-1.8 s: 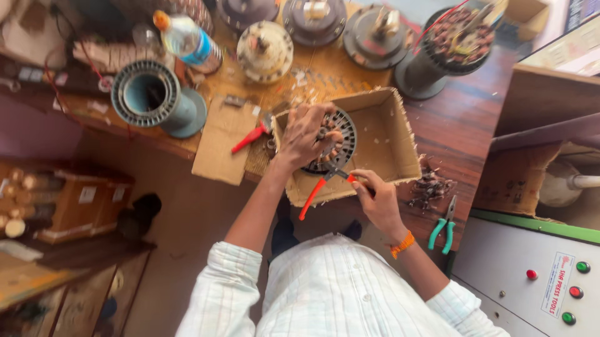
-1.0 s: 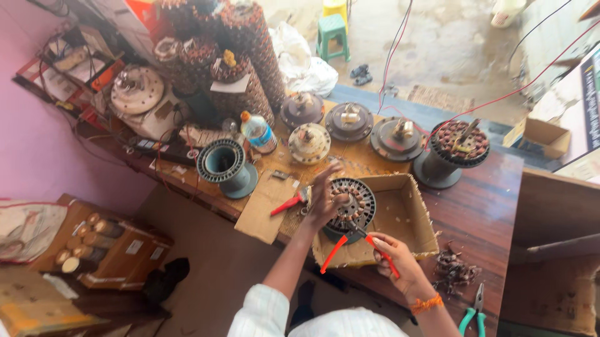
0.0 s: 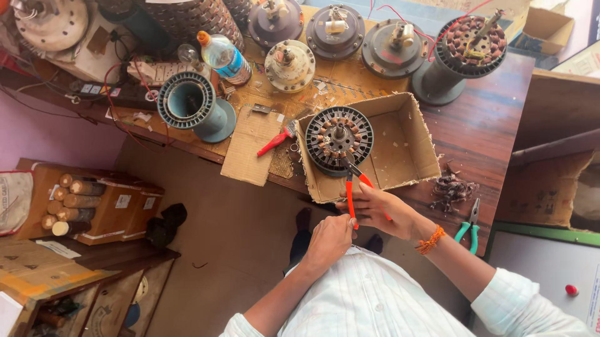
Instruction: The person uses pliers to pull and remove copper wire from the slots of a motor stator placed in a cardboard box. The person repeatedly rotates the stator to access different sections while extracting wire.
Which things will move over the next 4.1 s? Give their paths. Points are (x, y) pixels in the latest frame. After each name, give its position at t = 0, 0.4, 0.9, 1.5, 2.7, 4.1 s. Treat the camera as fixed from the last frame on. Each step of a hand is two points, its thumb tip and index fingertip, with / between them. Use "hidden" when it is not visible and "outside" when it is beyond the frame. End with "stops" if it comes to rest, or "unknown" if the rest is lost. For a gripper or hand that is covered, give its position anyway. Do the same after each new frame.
red-handled cutting pliers: (356, 183) (351, 185) (351, 187) (363, 203) (386, 175) (359, 182)
round motor stator with copper coils: (338, 137) (338, 137) (338, 137) (338, 137) (338, 137) (350, 146)
left hand: (354, 218)/(352, 228) (328, 218)/(324, 219) (317, 190)/(318, 184) (368, 245)/(381, 234) (330, 156)/(329, 158) (343, 113)/(350, 115)
right hand: (366, 183)/(345, 195) (351, 196)/(340, 200) (345, 204)/(338, 200) (358, 220)/(350, 208) (403, 188)/(400, 176) (375, 181)/(379, 178)

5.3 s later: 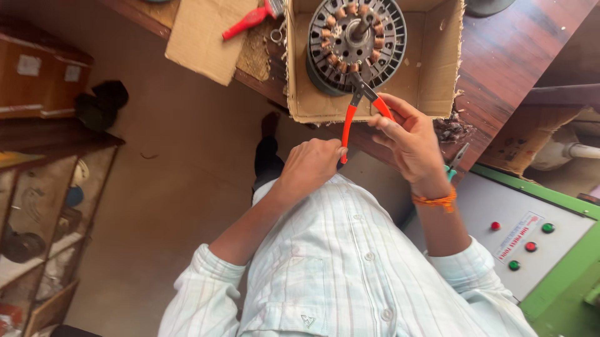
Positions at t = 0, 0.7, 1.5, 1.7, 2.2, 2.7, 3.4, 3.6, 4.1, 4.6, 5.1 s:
red-handled cutting pliers: (362, 103) (359, 108) (367, 106) (374, 122) (392, 134) (404, 108) (352, 101) (344, 102) (345, 95) (344, 78) (347, 81)
round motor stator with copper coils: (356, 37) (356, 37) (355, 38) (356, 38) (362, 36) (368, 35) (368, 35) (368, 35) (361, 31) (362, 30) (370, 33)
left hand: (344, 148)/(338, 155) (308, 134)/(303, 133) (338, 59)/(331, 12) (345, 52)/(344, 12) (383, 25)/(383, 1) (379, 118)/(395, 135) (330, 57)/(322, 55) outside outside (392, 11)/outside (399, 14)/outside
right hand: (381, 120)/(377, 97) (354, 122)/(338, 129) (366, 124)/(370, 107) (366, 131)/(356, 129) (396, 142)/(394, 129) (415, 115)/(407, 98) (373, 119)/(368, 105) (365, 119)/(359, 107) (367, 112)/(350, 107) (362, 98)/(366, 82) (359, 99)/(366, 91)

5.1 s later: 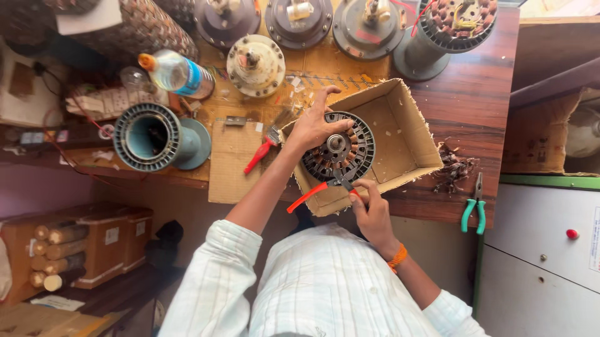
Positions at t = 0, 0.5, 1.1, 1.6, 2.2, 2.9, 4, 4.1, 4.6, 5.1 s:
red-handled cutting pliers: (335, 185) (338, 193) (340, 193) (334, 200) (337, 196) (351, 195) (351, 182) (348, 181) (359, 156) (358, 183)
left hand: (350, 127)/(335, 91) (295, 108)/(293, 103) (330, 233)/(324, 233) (340, 241)/(328, 248) (311, 224)/(312, 217) (320, 179)/(322, 171) (293, 142)/(292, 145) (296, 126)/(293, 126) (339, 100)/(344, 89) (344, 109)/(353, 99)
right hand: (350, 195)/(353, 186) (358, 194)/(350, 190) (357, 210)/(349, 188) (341, 204)/(320, 225) (331, 215)/(331, 216) (352, 207)/(350, 202) (374, 188)/(365, 175) (374, 188)/(365, 175) (379, 159)/(374, 146) (376, 184)/(369, 172)

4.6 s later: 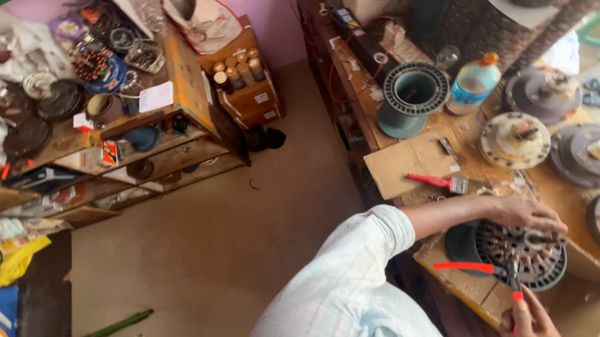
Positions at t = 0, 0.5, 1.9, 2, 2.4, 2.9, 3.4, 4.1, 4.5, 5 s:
red-handled cutting pliers: (502, 278) (499, 290) (472, 279) (473, 278) (463, 277) (470, 292) (477, 324) outside (531, 308) (484, 296)
round motor stator with copper coils: (521, 247) (523, 260) (555, 252) (555, 252) (555, 252) (555, 252) (545, 262) outside stops
left hand: (566, 233)/(572, 232) (559, 242)/(571, 246) (435, 312)/(416, 304) (434, 317)/(419, 309) (452, 299)/(450, 291) (476, 262)/(481, 250) (533, 243)/(529, 231) (506, 327)/(518, 321) (510, 304)/(498, 323) (503, 243)/(482, 240)
right hand: (519, 301)/(525, 289) (514, 310)/(520, 297) (483, 286)/(446, 275) (473, 285)/(445, 275) (449, 281)/(442, 279) (466, 298)/(466, 292) (471, 330)/(465, 321) outside (544, 327)/(554, 310) (499, 321)/(501, 304)

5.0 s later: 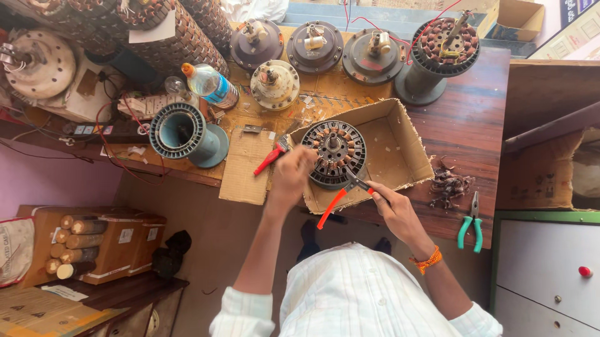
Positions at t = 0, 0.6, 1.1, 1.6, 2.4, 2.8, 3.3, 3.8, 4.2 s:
red-handled cutting pliers: (354, 188) (346, 181) (343, 180) (342, 180) (343, 186) (342, 190) (340, 193) (346, 191) (349, 190)
left hand: (315, 154)/(313, 160) (323, 121)/(327, 117) (320, 120)/(323, 106) (299, 117)/(304, 115) (347, 225)/(339, 237) (318, 228)/(318, 231) (296, 181)/(298, 176) (321, 131)/(316, 115) (322, 132)/(319, 119)
right hand: (373, 193)/(367, 181) (365, 185)/(361, 181) (360, 183)/(360, 184) (360, 180)/(358, 185) (349, 191)/(338, 196) (344, 197)/(334, 210) (341, 208)/(331, 209) (351, 199)/(351, 187) (357, 200)/(355, 185)

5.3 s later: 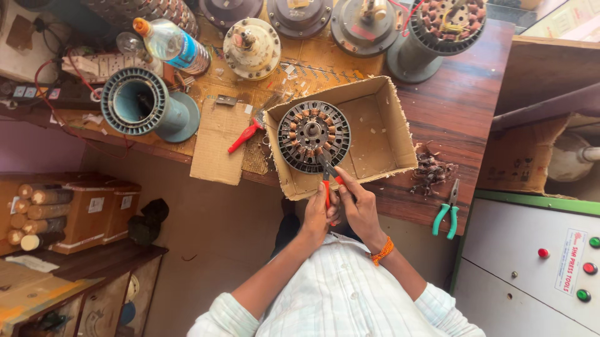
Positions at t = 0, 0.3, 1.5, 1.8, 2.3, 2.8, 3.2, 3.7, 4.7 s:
red-handled cutting pliers: (330, 180) (328, 180) (327, 171) (328, 169) (326, 171) (326, 183) (317, 183) (322, 185) (321, 181)
left hand: (317, 183)/(332, 200) (313, 183)/(322, 205) (309, 110)/(314, 102) (308, 107)/(312, 98) (289, 192)/(290, 198) (326, 217)/(319, 227) (298, 202)/(300, 200) (295, 107)/(296, 101) (297, 106)/(302, 101)
right hand: (342, 187)/(338, 169) (340, 188)/(338, 168) (347, 179)/(336, 161) (347, 178)/(337, 161) (353, 172)/(336, 166) (337, 185)/(317, 199) (320, 184)/(301, 208) (319, 202)/(311, 194) (321, 190)/(306, 193)

